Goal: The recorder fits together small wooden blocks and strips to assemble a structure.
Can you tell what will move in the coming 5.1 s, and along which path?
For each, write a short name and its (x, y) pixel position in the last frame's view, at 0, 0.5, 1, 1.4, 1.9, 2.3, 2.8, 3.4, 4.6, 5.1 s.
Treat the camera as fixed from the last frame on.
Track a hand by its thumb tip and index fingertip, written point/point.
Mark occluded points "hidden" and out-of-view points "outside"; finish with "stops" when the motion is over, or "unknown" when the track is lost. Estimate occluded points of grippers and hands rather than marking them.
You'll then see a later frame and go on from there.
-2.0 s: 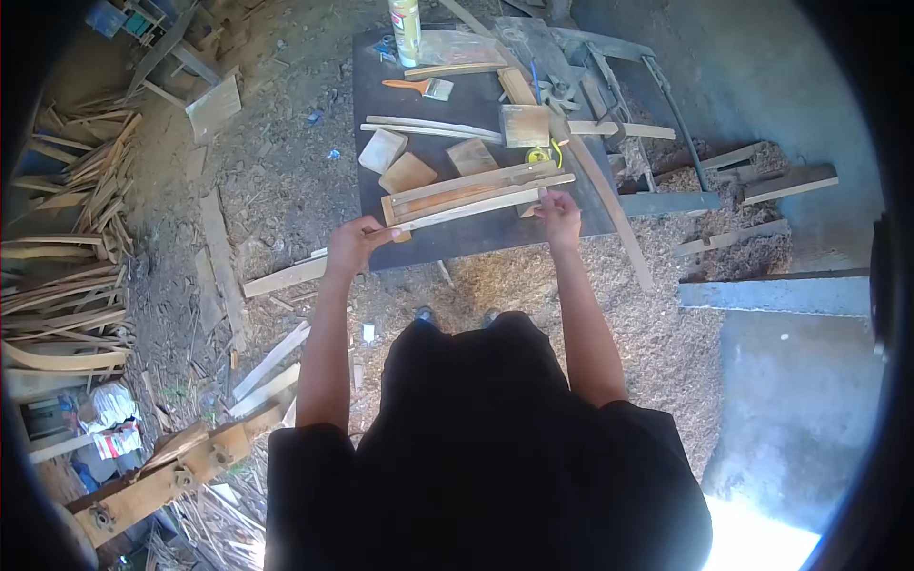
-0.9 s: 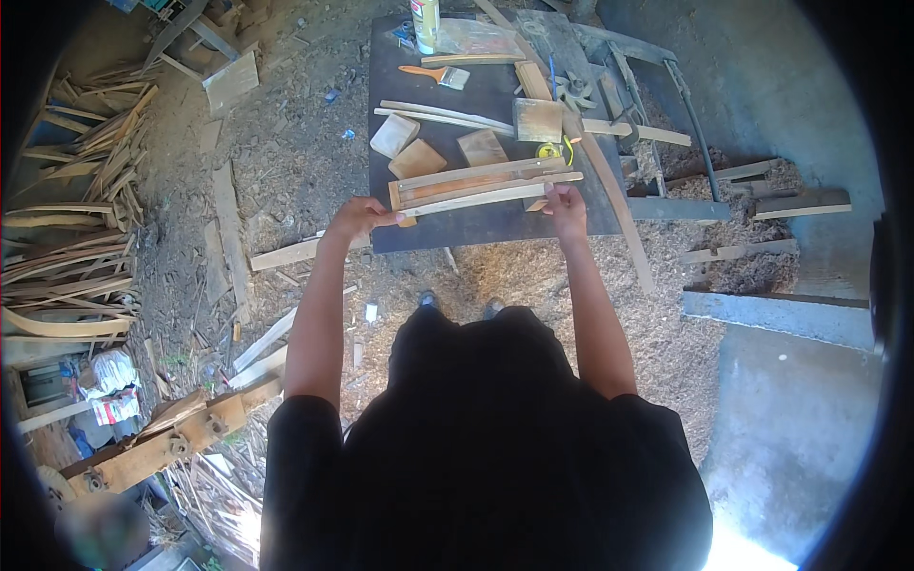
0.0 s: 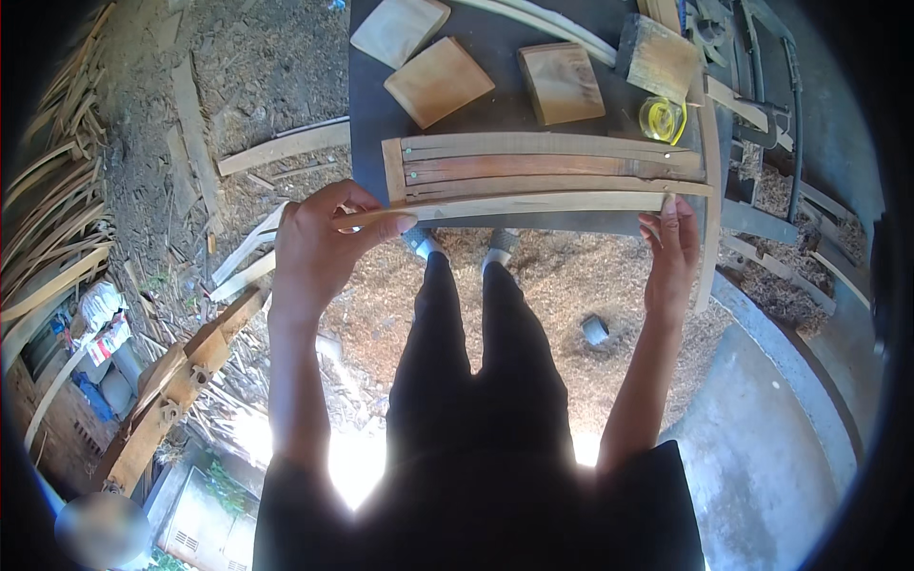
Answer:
long pale wooden strip: (511, 203) (510, 210) (514, 204) (514, 196) (509, 188) (503, 177) (536, 231) (533, 204) (583, 197) (586, 193)
left hand: (410, 224)/(376, 217) (411, 228)/(377, 227) (412, 228)/(378, 222) (409, 218)/(379, 211) (409, 213)/(379, 199) (403, 206)/(372, 187) (421, 266)/(390, 253) (568, 365)/(561, 338) (454, 220)/(419, 127) (442, 219)/(417, 129)
right hand: (674, 204)/(666, 198) (670, 208)/(664, 200) (662, 200)/(652, 200) (656, 195)/(646, 192) (646, 187)/(638, 186) (641, 177)/(631, 174) (661, 224)/(648, 206) (655, 295)/(670, 253) (604, 211)/(583, 192) (589, 203)/(619, 148)

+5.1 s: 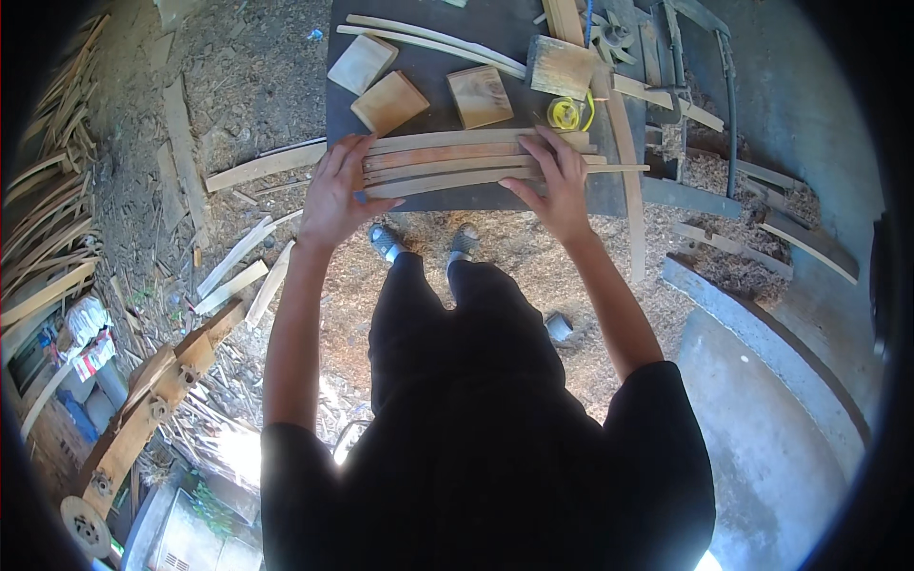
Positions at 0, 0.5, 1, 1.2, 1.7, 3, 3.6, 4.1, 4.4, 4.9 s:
brown square wooden block: (390, 103) (390, 103) (390, 103) (390, 103) (390, 103) (390, 103) (390, 103) (420, 94) (335, 58) (318, 217)
left hand: (398, 201)/(378, 134) (397, 199)/(377, 135) (395, 196)/(377, 133) (384, 196)/(376, 132) (376, 198)/(376, 132) (388, 197)/(382, 133) (404, 128)/(378, 92) (429, 120)/(411, 70) (343, 66)/(307, 46) (279, 223)/(303, 187)
right hand: (510, 183)/(529, 139) (548, 171)/(606, 122) (540, 177)/(592, 120) (538, 174)/(587, 121) (540, 171)/(584, 120) (534, 177)/(582, 120) (460, 196)/(489, 134) (458, 197)/(487, 134) (454, 193)/(482, 130) (451, 184)/(477, 122)

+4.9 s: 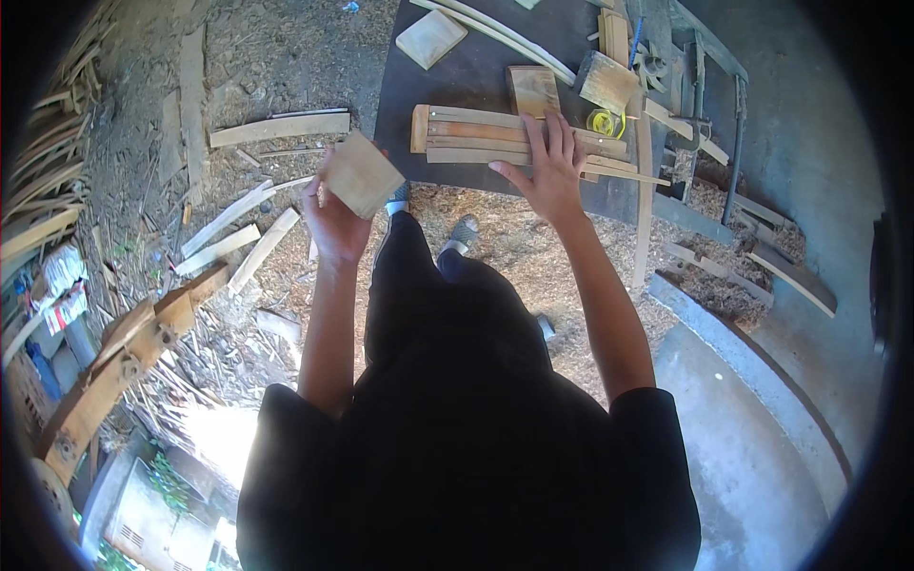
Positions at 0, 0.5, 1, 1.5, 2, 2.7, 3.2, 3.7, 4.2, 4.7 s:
brown square wooden block: (361, 174) (395, 195) (418, 184) (422, 177) (417, 177) (471, 24) (548, 24) stops
pale square wooden block: (430, 39) (430, 39) (430, 39) (430, 39) (430, 39) (432, 39) (434, 39) (369, 79) (366, 108) (364, 186)
left hand: (319, 172)/(346, 142) (373, 189)/(376, 162) (442, 212)/(408, 154) (441, 200)/(415, 144) (438, 197)/(407, 149) (467, 11)/(456, 7) (448, 60)/(418, 19) (379, 77)/(358, 68) (352, 105)/(357, 107) (342, 201)/(375, 184)

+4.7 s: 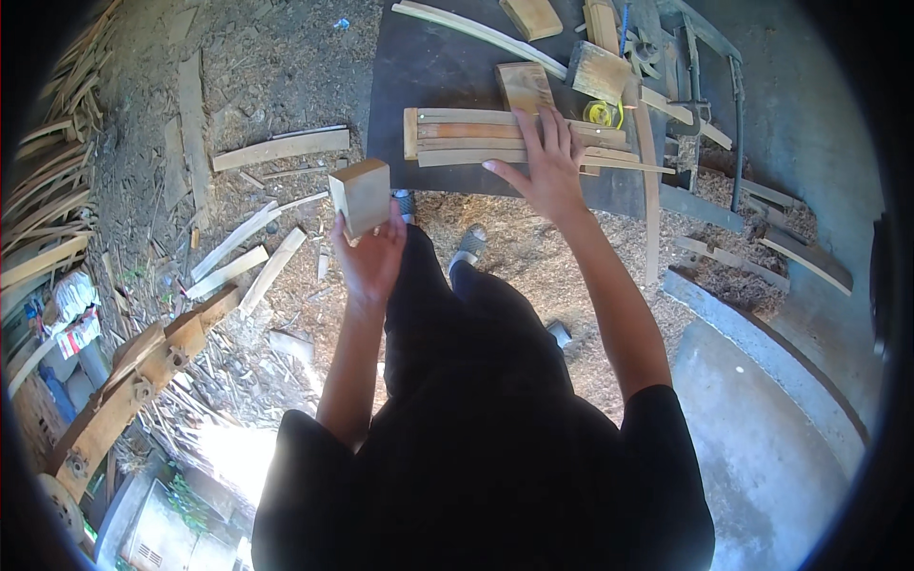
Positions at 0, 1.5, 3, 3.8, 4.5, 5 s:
pale square wooden block: (360, 197) (426, 188) (420, 182) (413, 146) stops
left hand: (337, 213)/(371, 194) (436, 214)/(410, 154) (430, 203)/(404, 145) (427, 164)/(411, 105) (425, 178)/(402, 114) (447, 340)/(464, 327)
right hand: (492, 165)/(522, 108) (494, 164)/(525, 107) (498, 163)/(527, 106) (508, 138)/(547, 89) (500, 155)/(544, 91) (535, 239)/(564, 199)

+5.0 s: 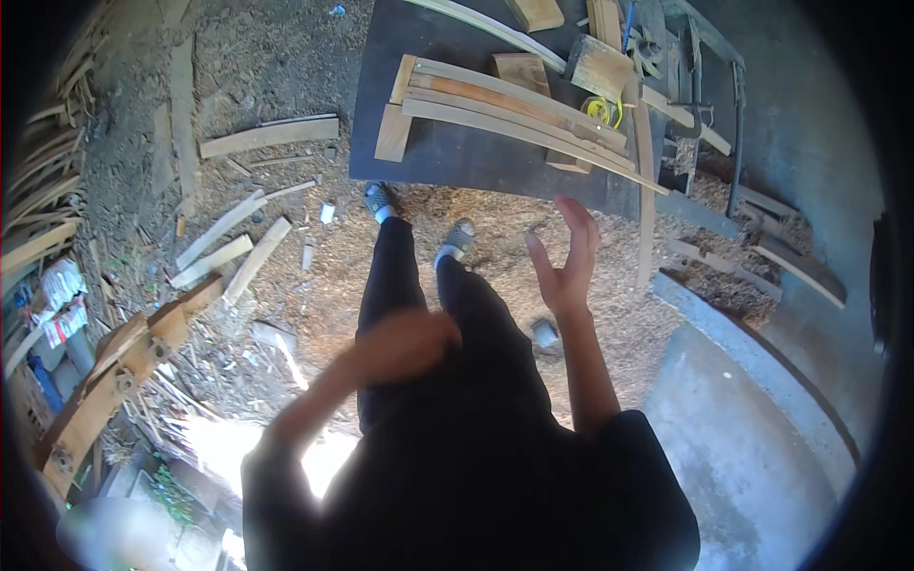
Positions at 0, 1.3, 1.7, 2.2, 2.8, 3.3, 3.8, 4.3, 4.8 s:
pale square wooden block: (393, 133) (393, 133) (393, 133) (393, 133) (411, 141) (416, 136) stops
left hand: (432, 341)/(451, 328) (440, 234)/(451, 223) (390, 203)/(391, 187) (412, 179)/(365, 114) (429, 162)/(397, 91) (432, 155)/(401, 89) (442, 160)/(409, 91) (437, 157)/(406, 90) (445, 155)/(404, 92)
right hand: (529, 239)/(562, 199) (518, 126)/(528, 119) (512, 133)/(524, 132) (522, 159)/(529, 157) (469, 153)/(469, 135) (443, 109)/(444, 85) (441, 110)/(443, 85) (440, 108)/(449, 83) (440, 109)/(451, 82)

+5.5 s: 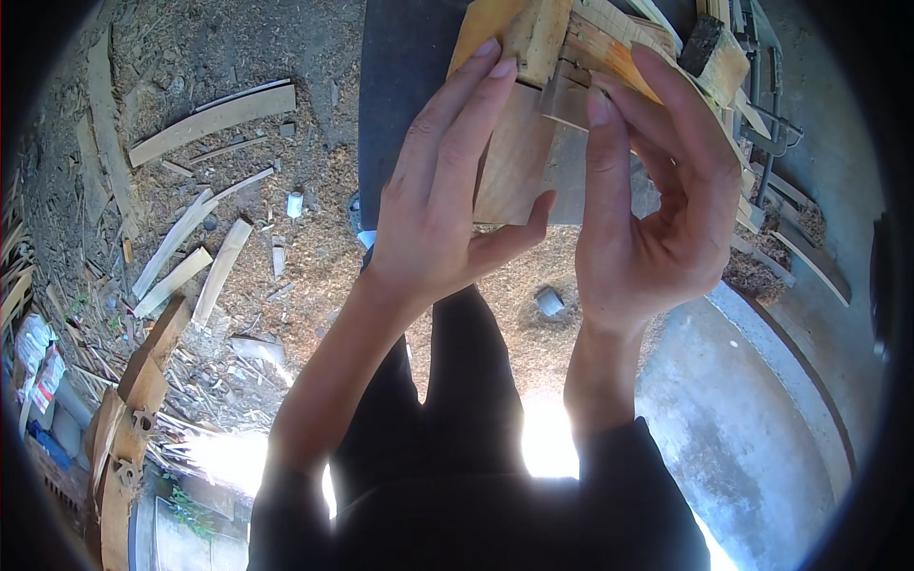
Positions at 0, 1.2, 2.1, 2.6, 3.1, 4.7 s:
pale square wooden block: (513, 157) (520, 128) stops
left hand: (543, 188)/(515, 63) (578, 188)/(587, 64) (584, 163)/(579, 53) (585, 153)/(565, 9) (604, 168)/outside (519, 115)/(556, 6)
right hand: (594, 108)/(649, 69) (597, 124)/(655, 87) (584, 109)/(598, 46) (587, 121)/(598, 98) (592, 117)/(602, 96) (692, 264)/(699, 246)

